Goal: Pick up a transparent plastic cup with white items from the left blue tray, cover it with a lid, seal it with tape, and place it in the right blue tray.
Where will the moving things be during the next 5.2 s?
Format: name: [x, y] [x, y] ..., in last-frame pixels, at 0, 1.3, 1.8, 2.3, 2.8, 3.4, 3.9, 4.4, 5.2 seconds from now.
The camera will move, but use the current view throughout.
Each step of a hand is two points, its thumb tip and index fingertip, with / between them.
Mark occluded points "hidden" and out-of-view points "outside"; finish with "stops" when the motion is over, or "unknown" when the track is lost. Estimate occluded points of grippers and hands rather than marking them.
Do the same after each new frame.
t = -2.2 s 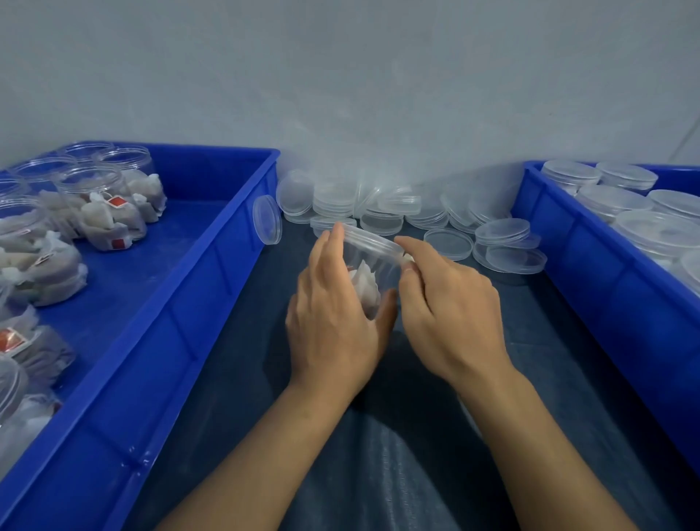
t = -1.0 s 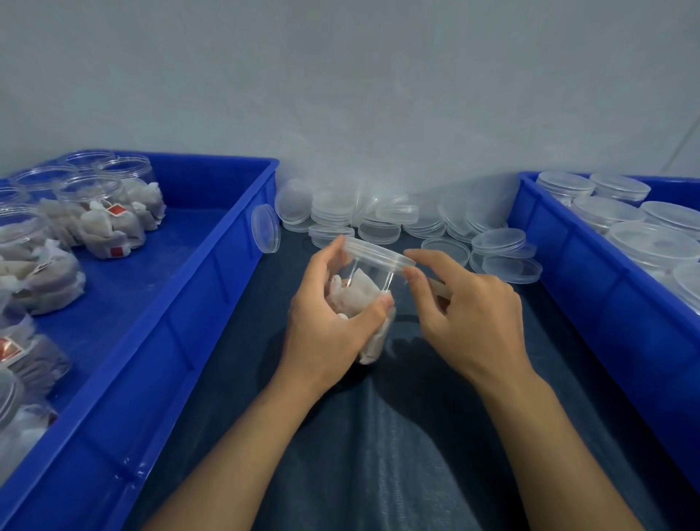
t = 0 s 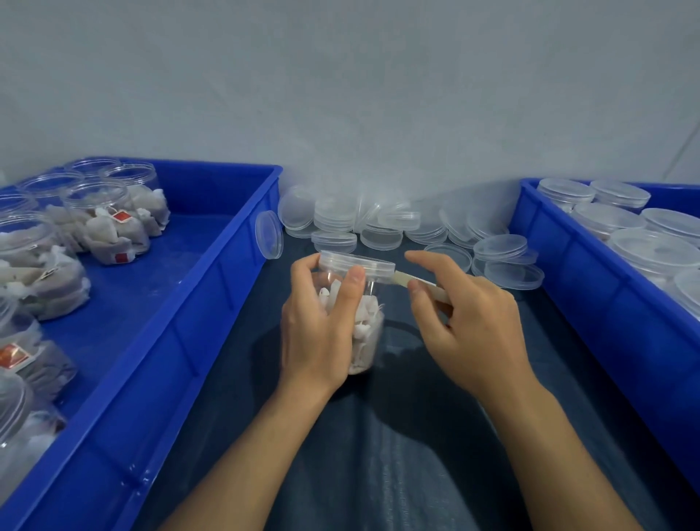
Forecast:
lidded clear cup of tea bags: [352, 312] [363, 320] [349, 309] [353, 319] [348, 322] [353, 327] [360, 325] [352, 300] [352, 317]
roll of clear tape: [435, 294] [436, 305] [409, 300] [414, 285] [416, 288] [431, 299] [430, 300] [414, 300] [427, 292]
left hand: [355, 266]/[338, 262] [359, 276]/[341, 260] [376, 277]/[340, 256] [362, 269]/[344, 266] [335, 257]/[345, 282] [340, 263]/[357, 286] [350, 269]/[333, 251] [383, 279]/[328, 235] [358, 269]/[337, 243]
right hand: [417, 283]/[409, 254] [413, 290]/[398, 259] [418, 298]/[387, 264] [422, 289]/[401, 260] [420, 291]/[401, 270] [415, 290]/[402, 267] [413, 295]/[397, 269] [396, 293]/[386, 265] [410, 283]/[406, 267]

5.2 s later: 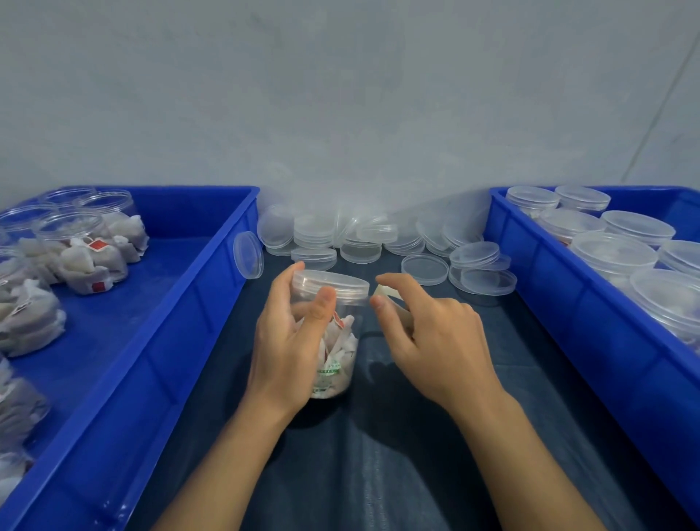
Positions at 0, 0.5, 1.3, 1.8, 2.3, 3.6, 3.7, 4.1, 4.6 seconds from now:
roll of clear tape: [398, 305] [401, 311] [397, 312] [387, 307] [389, 310] [386, 316] stops
left hand: [328, 288]/[310, 262] [339, 295]/[329, 271] [330, 287]/[326, 260] [334, 298]/[321, 264] [297, 287]/[324, 264] [355, 298]/[301, 253] [352, 298]/[302, 255] [355, 304]/[302, 259] [347, 296]/[307, 255]
right hand: [380, 298]/[378, 281] [380, 302]/[375, 284] [383, 303]/[374, 293] [396, 305]/[371, 287] [401, 305]/[377, 290] [380, 315]/[360, 288] [378, 315]/[364, 288] [374, 314]/[364, 294] [375, 314]/[359, 288]

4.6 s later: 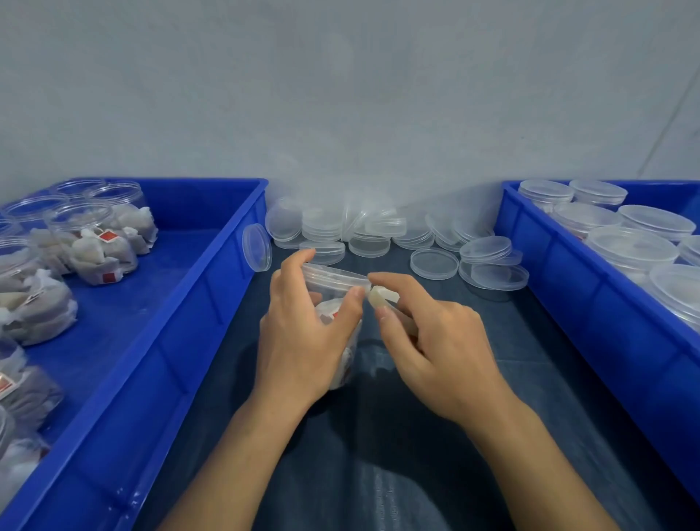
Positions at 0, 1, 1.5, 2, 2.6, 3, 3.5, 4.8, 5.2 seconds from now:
left hand: [359, 288]/[318, 247] [355, 290]/[310, 263] [372, 298]/[303, 246] [357, 287]/[297, 245] [369, 300]/[310, 248] [356, 294]/[313, 251] [341, 287]/[313, 251] [370, 309]/[330, 257] [372, 304]/[319, 248]
right hand: [387, 307]/[371, 281] [387, 316]/[370, 278] [389, 313]/[376, 277] [381, 311]/[401, 318] [378, 313]/[401, 322] [381, 313]/[422, 339] stops

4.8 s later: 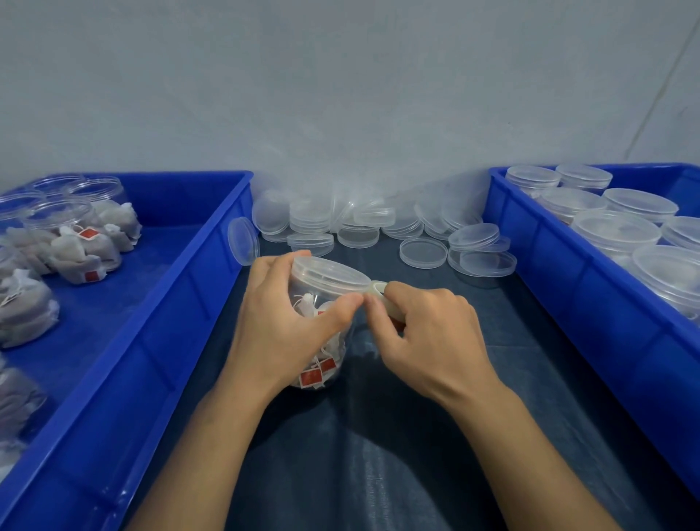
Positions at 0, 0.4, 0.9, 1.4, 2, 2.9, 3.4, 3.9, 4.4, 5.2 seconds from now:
lidded clear cup of tea bags: [322, 322] [321, 318] [317, 317] [319, 318] [320, 316] [300, 322] [351, 338] [357, 336] stops
roll of clear tape: [389, 302] [386, 302] [378, 298] [393, 294] [391, 296] [424, 278] [401, 320] [414, 327] stops
left hand: [356, 299]/[315, 248] [357, 294]/[303, 239] [360, 297]/[302, 242] [365, 301]/[305, 241] [364, 305]/[307, 239] [273, 265]/[349, 286] [341, 281]/[347, 285] [352, 284]/[340, 266] [353, 279]/[342, 267] [340, 280]/[341, 269]
right hand: [370, 298]/[412, 329] [373, 299]/[409, 328] [369, 300]/[387, 324] [369, 302]/[392, 324] [371, 304]/[400, 326] [446, 270]/[484, 296] [384, 327]/[419, 349] [408, 271]/[390, 248] [368, 288]/[366, 255] [397, 278]/[371, 256]

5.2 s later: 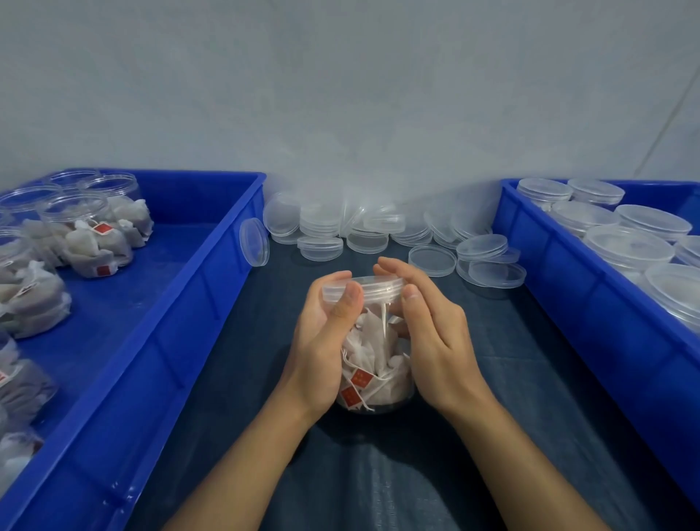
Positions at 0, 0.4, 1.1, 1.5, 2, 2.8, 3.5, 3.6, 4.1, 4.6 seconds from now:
lidded clear cup of tea bags: [370, 344] [370, 345] [371, 345] [371, 345] [374, 346] [432, 346] outside outside outside hidden
left hand: [354, 286]/[353, 274] [356, 286]/[353, 274] [366, 300]/[355, 275] [372, 307]/[356, 277] [372, 308]/[358, 277] [432, 348]/[394, 255] outside outside outside [600, 237]/[626, 209]
right hand: [410, 286]/[384, 262] [392, 292]/[381, 262] [393, 294]/[380, 264] [391, 295]/[381, 267] [392, 297]/[380, 276] [397, 297]/[432, 270] outside outside outside [673, 238]/[659, 229]

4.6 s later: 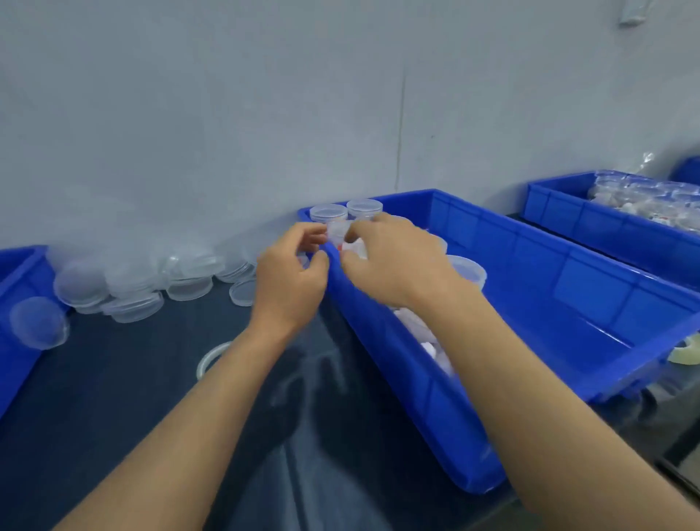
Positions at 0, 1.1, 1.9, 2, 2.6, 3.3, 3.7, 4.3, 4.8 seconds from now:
clear cup of tea bags: outside outside outside outside [4, 368] [152, 357] [161, 349] stops
clear plastic lid: [248, 292] [248, 292] [248, 292] [248, 292] [248, 292] [248, 292] [241, 298] [169, 267] [141, 296]
left hand: [319, 254]/[328, 232] outside outside outside outside [149, 365]/[92, 315] [158, 360]/[83, 310] [157, 349]/[94, 308] [157, 349]/[95, 307]
right hand: [348, 248]/[353, 241] outside outside outside outside [201, 293]/[201, 286] [235, 309]/[238, 310] [177, 219]/[154, 225] [149, 259]/[140, 268]

